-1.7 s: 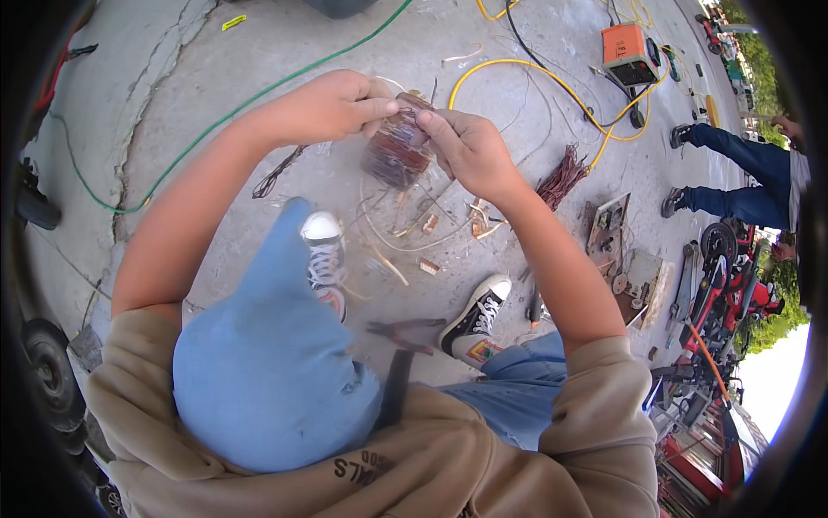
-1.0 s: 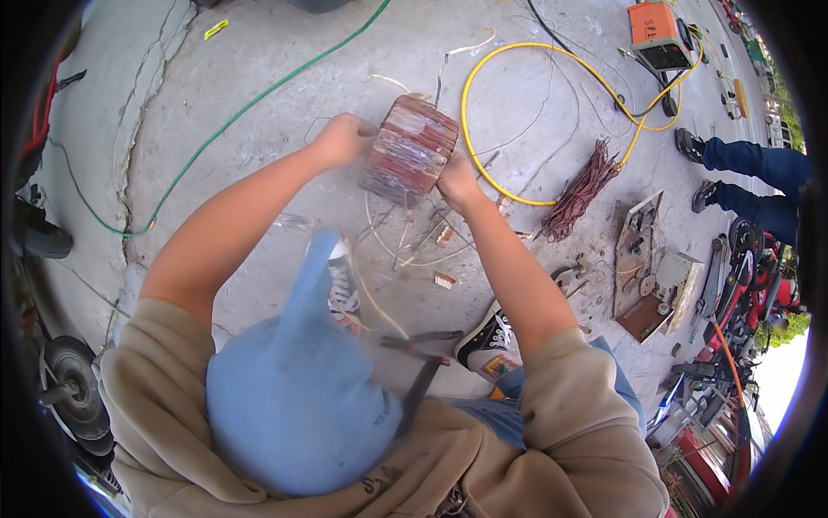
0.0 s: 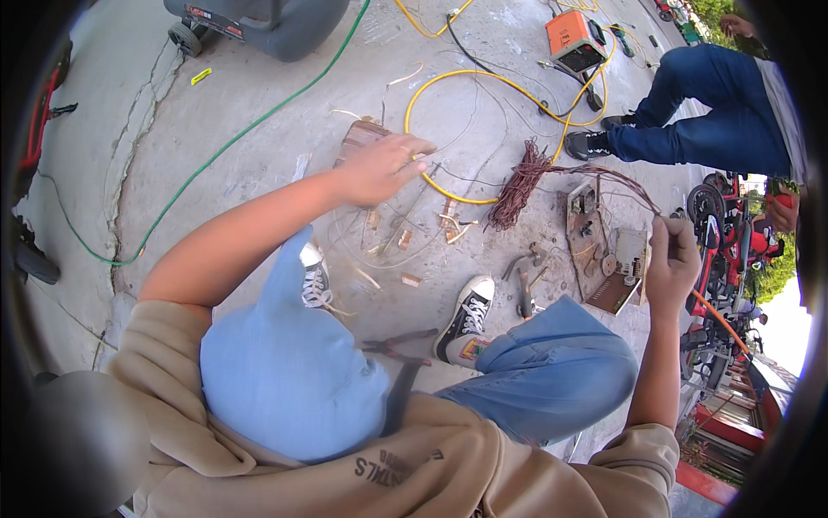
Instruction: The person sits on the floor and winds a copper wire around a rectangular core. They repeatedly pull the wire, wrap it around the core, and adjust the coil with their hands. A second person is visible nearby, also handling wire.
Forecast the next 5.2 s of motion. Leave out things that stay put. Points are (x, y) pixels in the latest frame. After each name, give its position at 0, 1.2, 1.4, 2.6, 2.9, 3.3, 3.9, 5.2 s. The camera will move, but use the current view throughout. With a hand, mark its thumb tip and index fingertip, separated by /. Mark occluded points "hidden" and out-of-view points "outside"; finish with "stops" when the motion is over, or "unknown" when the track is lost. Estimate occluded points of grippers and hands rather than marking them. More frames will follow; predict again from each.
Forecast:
long twisted copper wire bundle: (618, 179) (446, 156) (421, 175) (457, 289) (464, 292) (463, 262) (443, 243) (314, 166)
left hand: (423, 162)/(430, 148) (350, 66)/(378, 89) (370, 82)/(413, 87) (453, 299)/(446, 286) (462, 307)/(453, 295) (454, 271)/(448, 250) (418, 258)/(400, 244) (281, 165)/(274, 167)
right hand: (658, 222)/(655, 226) (487, 223)/(477, 235) (435, 243)/(424, 255) (474, 314)/(471, 277) (497, 308)/(493, 291) (478, 268)/(490, 281) (463, 258)/(465, 237) (398, 188)/(394, 187)

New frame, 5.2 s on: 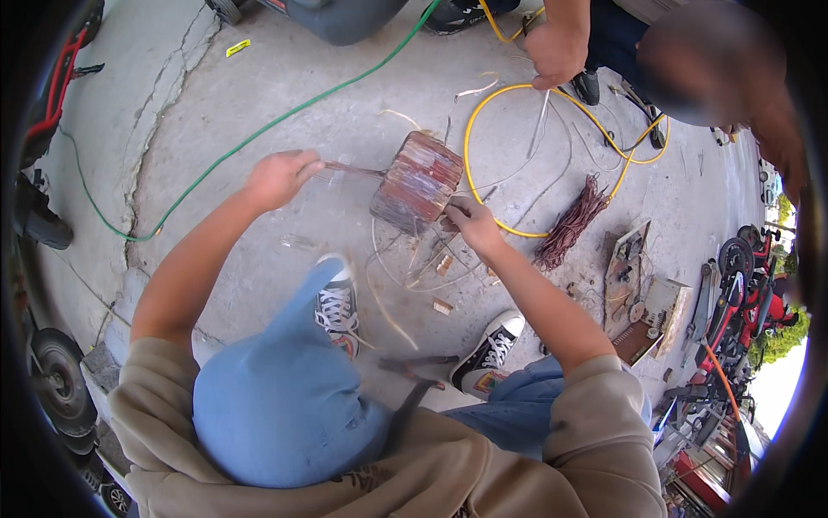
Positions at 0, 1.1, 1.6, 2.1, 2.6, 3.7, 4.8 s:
long twisted copper wire bundle: (356, 170) (456, 209) (510, 236) (583, 336) (513, 404) (492, 389) (493, 401)
left hand: (318, 166)/(310, 165) (389, 179)/(392, 182) (380, 150)/(380, 149) (491, 284)/(518, 237) (450, 383)/(448, 385) (471, 391)/(462, 382) (478, 405)/(463, 400)
right hand: (447, 206)/(441, 203) (463, 199)/(445, 191) (528, 271)/(521, 264) (614, 386)/(620, 372) (575, 438)/(584, 434) (492, 418)/(512, 399) (493, 418)/(522, 410)

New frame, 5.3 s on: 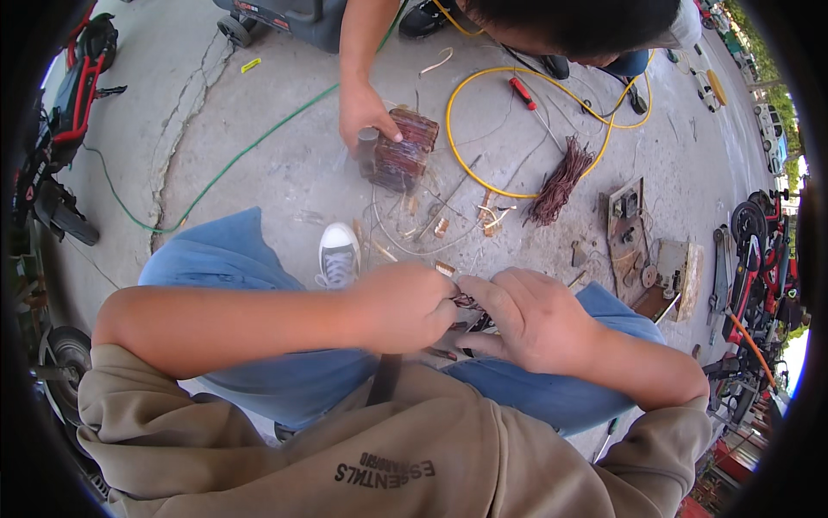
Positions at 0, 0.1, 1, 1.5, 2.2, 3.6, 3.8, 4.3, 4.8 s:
long twisted copper wire bundle: (466, 304) (463, 312) (461, 306) (468, 279) (470, 270) (460, 270) (463, 269) (458, 264) (439, 226)
left hand: (445, 313)/(432, 316) (444, 317)/(429, 323) (439, 315)/(433, 307) (441, 284)/(422, 282) (432, 270)/(430, 267) (413, 260)/(432, 266) (418, 262)/(432, 267) (413, 253)/(394, 255) (402, 188)/(378, 204)
right hand: (462, 324)/(485, 298) (471, 333)/(491, 309) (471, 299)/(495, 323) (497, 285)/(510, 275) (506, 282)/(511, 269) (505, 278)/(509, 272) (505, 279)/(509, 271) (510, 268)/(517, 292) (493, 281)/(491, 238)

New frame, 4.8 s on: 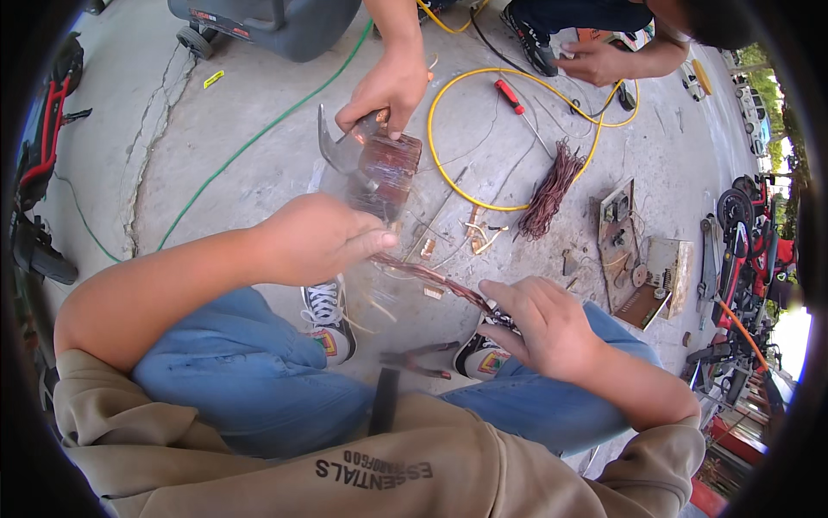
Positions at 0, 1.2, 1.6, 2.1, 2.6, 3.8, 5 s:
long twisted copper wire bundle: (433, 278) (292, 192) (293, 189) (246, 186) (278, 182) (307, 189) (570, 221)
copper-wound rectangular core: (384, 175) (384, 175) (384, 175) (384, 175) (384, 175) (374, 177) (395, 155)
left hand: (389, 239)/(362, 251) (278, 109)/(291, 140) (281, 101)/(292, 118) (269, 128)/(261, 145) (297, 162)/(293, 173) (364, 171)/(367, 171) (448, 225)/(453, 178)
right hand: (492, 330)/(491, 290) (322, 221)/(302, 266) (321, 227)/(311, 254) (380, 217)/(370, 226) (417, 193)/(407, 195) (392, 185)/(389, 179) (649, 273)/(652, 261)

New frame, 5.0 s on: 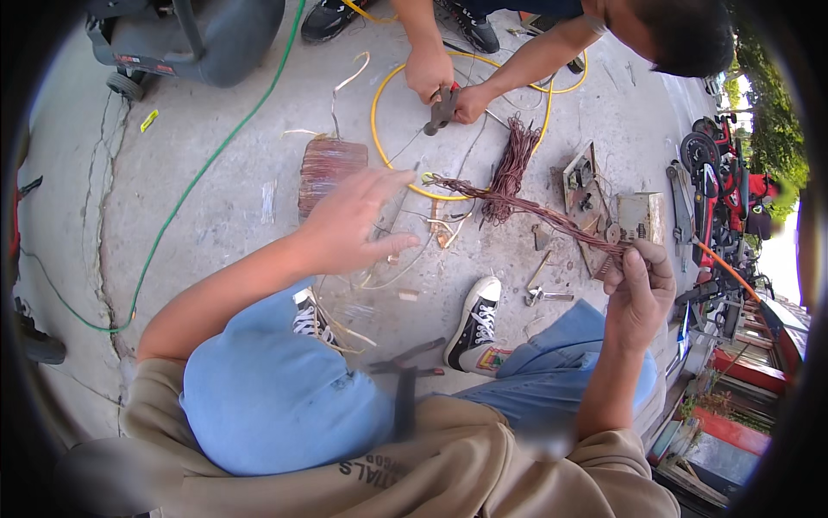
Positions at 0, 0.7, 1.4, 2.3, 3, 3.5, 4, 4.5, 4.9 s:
long twisted copper wire bundle: (537, 211) (275, 183) (311, 205) (284, 191) (135, 186) (388, 174) (413, 176) (430, 163) (431, 162)
left hand: (409, 237)/(406, 184) (296, 164)/(305, 222) (319, 186)/(318, 231) (275, 146)/(282, 208) (149, 145)/(176, 212) (401, 208)/(378, 181) (424, 180)/(421, 212) (435, 154)/(435, 199) (435, 163)/(434, 196)
right hand: (627, 253)/(629, 240) (356, 248)/(350, 211) (379, 240)/(384, 229) (444, 245)/(462, 234) (517, 252)/(527, 242) (538, 187)/(546, 218) (523, 144)/(519, 158) (527, 135)/(521, 139) (514, 146)/(506, 148)

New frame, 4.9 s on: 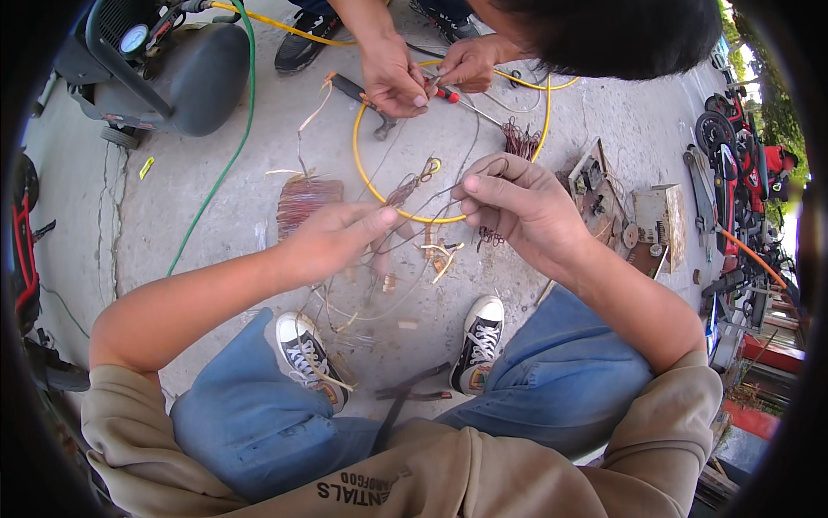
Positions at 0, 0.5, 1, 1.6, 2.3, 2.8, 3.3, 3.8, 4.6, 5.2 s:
long twisted copper wire bundle: (392, 202) (388, 209) (388, 214) (397, 227) (401, 222) (403, 230) (402, 234) (404, 238) stops
left hand: (391, 206)/(403, 235) (398, 219)/(402, 238) (401, 229)/(402, 242) (408, 246)/(399, 242) (410, 239)/(394, 237) (417, 247)/(400, 250) (412, 252)/(398, 254) (414, 255)/(399, 259) (413, 258)/(395, 264) (413, 258)/(403, 257)
right hand: (473, 178)/(468, 179) (489, 164)/(475, 160) (495, 154)/(479, 159) (464, 197)/(447, 177) (469, 174)/(461, 177) (466, 182)/(462, 188) (466, 188)/(462, 193) (465, 193)/(462, 197) (461, 196)/(458, 200) (461, 194)/(455, 200)

